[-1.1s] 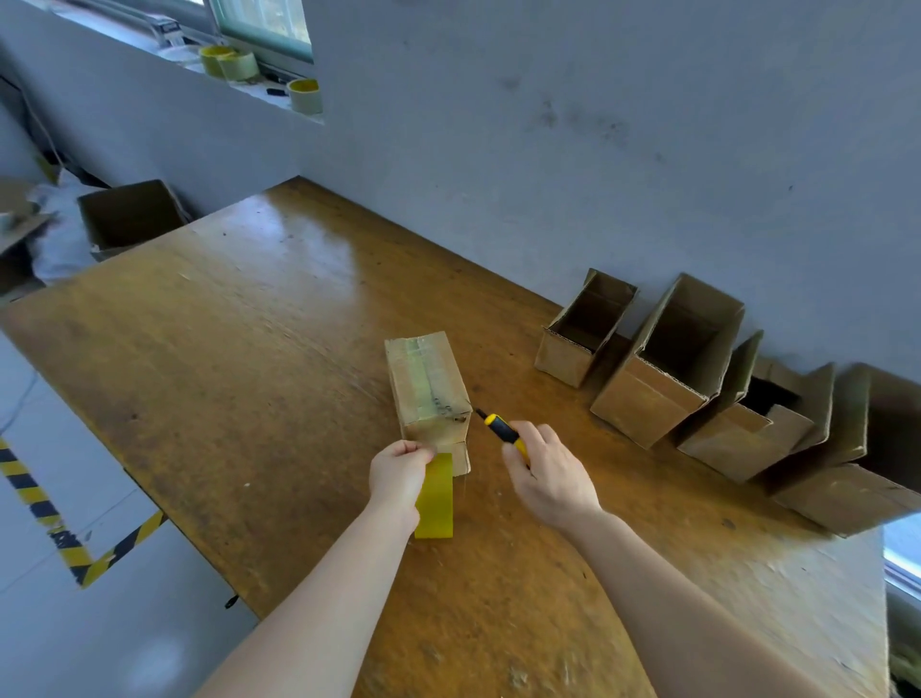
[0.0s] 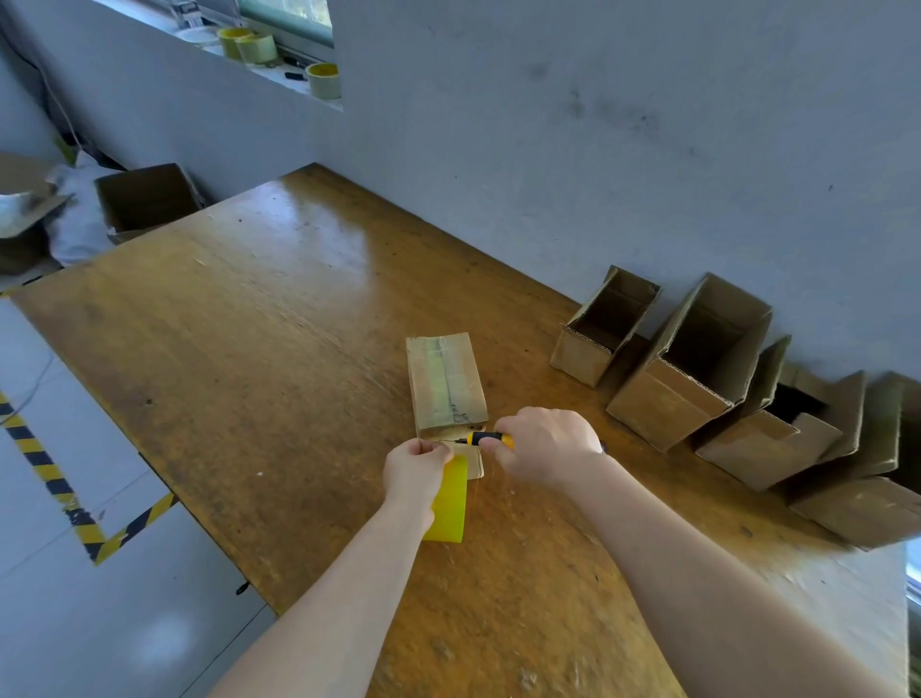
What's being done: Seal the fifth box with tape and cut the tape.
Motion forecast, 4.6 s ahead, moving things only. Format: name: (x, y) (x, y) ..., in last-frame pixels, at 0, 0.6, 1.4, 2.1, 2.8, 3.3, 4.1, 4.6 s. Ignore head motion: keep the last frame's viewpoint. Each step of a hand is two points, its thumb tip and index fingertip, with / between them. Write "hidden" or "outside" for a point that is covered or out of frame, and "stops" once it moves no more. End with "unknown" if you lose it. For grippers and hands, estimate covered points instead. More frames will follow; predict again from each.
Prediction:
yellow tape roll: (446, 498) (451, 500) (437, 498) (418, 516) (417, 517) (423, 525) stops
yellow and black utility knife: (504, 439) (545, 494) (543, 508) stops
left hand: (447, 442)/(447, 447) (461, 445)/(461, 451) (448, 438)/(449, 446) (469, 533)/(460, 516) (460, 545)/(470, 469) (441, 436)/(421, 372) (447, 436)/(438, 374) (429, 392)/(414, 379)
right hand: (480, 431)/(493, 427) (518, 489)/(530, 471) (435, 425)/(446, 389) (450, 432)/(444, 381) (450, 434)/(443, 382) (460, 430)/(456, 384) (477, 442)/(461, 382) (501, 399)/(489, 405)

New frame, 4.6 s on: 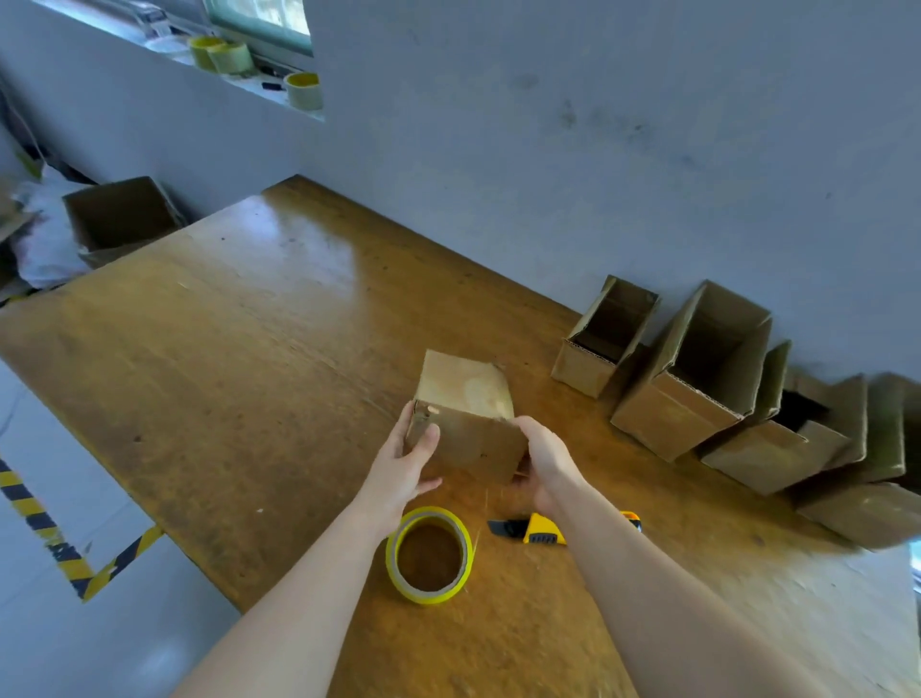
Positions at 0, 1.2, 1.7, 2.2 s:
small taped cardboard box: (465, 416) (459, 367) (517, 299) (535, 296)
left hand: (435, 419)/(417, 402) (420, 364)/(418, 371) (483, 286)/(485, 295) (513, 288)/(515, 281)
right hand: (508, 420)/(495, 426) (489, 386)/(497, 377) (543, 316)/(551, 316) (550, 310)/(559, 310)

